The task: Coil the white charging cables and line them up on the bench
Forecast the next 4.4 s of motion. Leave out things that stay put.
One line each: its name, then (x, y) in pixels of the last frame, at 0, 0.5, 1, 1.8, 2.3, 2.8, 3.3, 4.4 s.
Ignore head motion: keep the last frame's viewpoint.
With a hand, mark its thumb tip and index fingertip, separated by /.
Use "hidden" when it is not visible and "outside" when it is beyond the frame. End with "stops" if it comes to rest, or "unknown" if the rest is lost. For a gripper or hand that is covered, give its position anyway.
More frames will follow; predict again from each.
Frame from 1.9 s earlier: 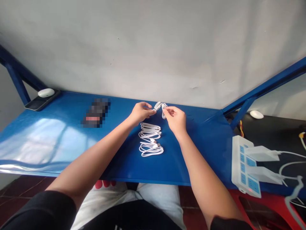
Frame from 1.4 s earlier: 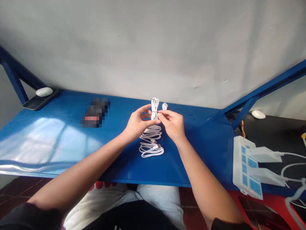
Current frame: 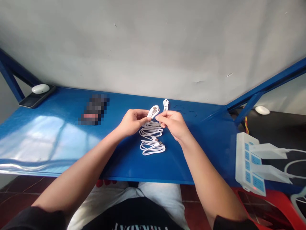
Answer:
white charging cable: (153, 114) (154, 115) (147, 108) (155, 121) (156, 123) (155, 116) (154, 119) hidden
white charging cable: (166, 105) (166, 105) (166, 105) (166, 105) (166, 105) (166, 105) (166, 105) (149, 108)
black twist tie: hidden (156, 118) (148, 116) (163, 114) (166, 111) (197, 108) (198, 112) hidden
left hand: (153, 119)/(155, 114) (154, 120)/(158, 115) (150, 111)/(148, 108) (154, 123)/(157, 119) (153, 124)/(154, 119) (153, 117)/(155, 116) (152, 120)/(155, 114) (149, 113)/(149, 108)
right hand: (155, 117)/(158, 119) (158, 116)/(161, 118) (150, 120)/(149, 123) (165, 114)/(163, 115) (168, 111)/(166, 112) (199, 108)/(199, 107) (202, 111)/(201, 108) (149, 117)/(156, 116)

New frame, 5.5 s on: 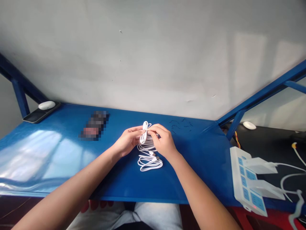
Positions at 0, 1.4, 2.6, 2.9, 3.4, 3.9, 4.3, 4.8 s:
white charging cable: (144, 132) (144, 127) (145, 128) (145, 132) (146, 134) (148, 135) (148, 137) (148, 122)
black twist tie: (145, 131) (145, 130) (146, 132) (146, 131) (147, 134) (153, 134) (159, 128) (181, 125)
left hand: (146, 131)/(148, 128) (146, 132)/(145, 125) (147, 132)/(143, 125) (146, 133)/(146, 128) (146, 135)/(150, 129) (148, 139)/(151, 130) (147, 140)/(151, 133) (148, 123)/(150, 122)
right hand: (151, 131)/(146, 133) (148, 130)/(147, 131) (149, 130)/(148, 131) (151, 131)/(148, 133) (149, 133)/(149, 135) (151, 130)/(152, 133) (158, 126)/(158, 128) (183, 122)/(184, 121)

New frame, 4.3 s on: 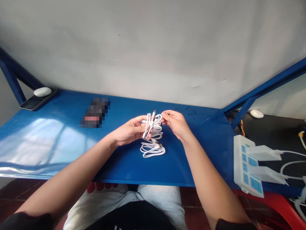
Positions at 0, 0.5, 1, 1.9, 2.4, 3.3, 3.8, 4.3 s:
white charging cable: (151, 125) (150, 109) (154, 115) (152, 114) (152, 114) (152, 115) (153, 112) (151, 109)
black twist tie: (162, 116) (185, 113) (190, 112) hidden hidden hidden hidden hidden
left hand: (150, 127)/(154, 120) (150, 110)/(153, 109) (151, 114)/(155, 112) (142, 109)/(145, 105) (138, 111)/(141, 106) (147, 112)/(150, 112) (150, 115)/(155, 109) (152, 113)/(151, 113)
right hand: (161, 113)/(161, 116) (187, 110)/(188, 109) (193, 111)/(191, 110) (170, 110)/(166, 108) (166, 115)/(160, 110) (161, 115)/(158, 112) (167, 113)/(162, 109) (166, 111)/(164, 108)

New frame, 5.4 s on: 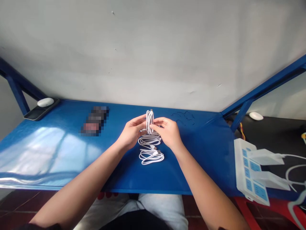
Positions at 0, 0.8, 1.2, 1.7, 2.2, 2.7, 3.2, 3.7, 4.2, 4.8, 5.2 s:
white charging cable: (150, 121) (152, 124) (153, 126) (156, 128) (153, 125) (149, 128) (147, 126) (150, 117) (168, 113) (153, 106) (155, 117)
left hand: (149, 123)/(150, 115) (151, 125)/(153, 121) (151, 124)/(151, 122) (153, 127)/(154, 126) (149, 123)/(148, 123) (149, 125)/(149, 125) (144, 122)/(147, 121) (142, 114)/(142, 112) (89, 90)/(85, 89) (17, 94)/outside (39, 102)/(26, 102)
right hand: (150, 125)/(152, 122) (155, 124)/(151, 120) (158, 124)/(155, 123) (164, 129)/(167, 133) (161, 125)/(158, 128) (155, 129)/(151, 133) (157, 125)/(156, 126) (164, 116)/(167, 116) (209, 116)/(212, 117) (242, 113)/(245, 115) (252, 107)/(254, 112)

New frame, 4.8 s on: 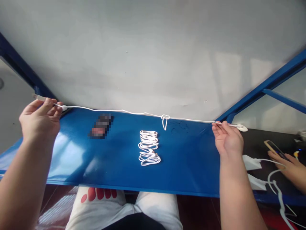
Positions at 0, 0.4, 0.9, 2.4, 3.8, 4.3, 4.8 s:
white charging cable: (153, 115) (154, 123) (159, 118) (157, 122) (159, 129) (159, 128) (162, 128)
left hand: (55, 102)/(46, 100) (67, 108)/(59, 108) (122, 103)/(119, 103) (155, 123)/(155, 124) (158, 127)/(159, 125) (165, 133)/(157, 117) (162, 136)/(162, 129)
right hand: (222, 123)/(225, 125) (228, 119)/(230, 123) (199, 92)/(203, 95) (166, 129)/(165, 126) (163, 131)/(162, 131) (165, 128)/(165, 129) (175, 123)/(174, 124)

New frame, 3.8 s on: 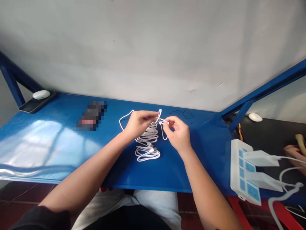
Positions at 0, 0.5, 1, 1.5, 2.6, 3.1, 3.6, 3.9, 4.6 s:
white charging cable: (159, 120) (159, 118) (163, 120) (164, 122) (162, 123) (164, 117) (160, 115) (160, 117) (158, 114)
left hand: (157, 118)/(159, 115) (165, 125)/(157, 105) (162, 128)/(162, 120) (157, 129)/(163, 121) (160, 130)/(165, 120) (156, 112)/(155, 114) (152, 109)/(150, 111) (158, 116)/(154, 118) (152, 121)/(154, 116)
right hand: (164, 123)/(163, 122) (166, 119)/(166, 120) (179, 113)/(178, 114) (184, 111)/(185, 112) (168, 119)/(167, 116) (173, 118)/(173, 118) (166, 122)/(166, 114) (165, 121)/(166, 114) (185, 114)/(184, 112)

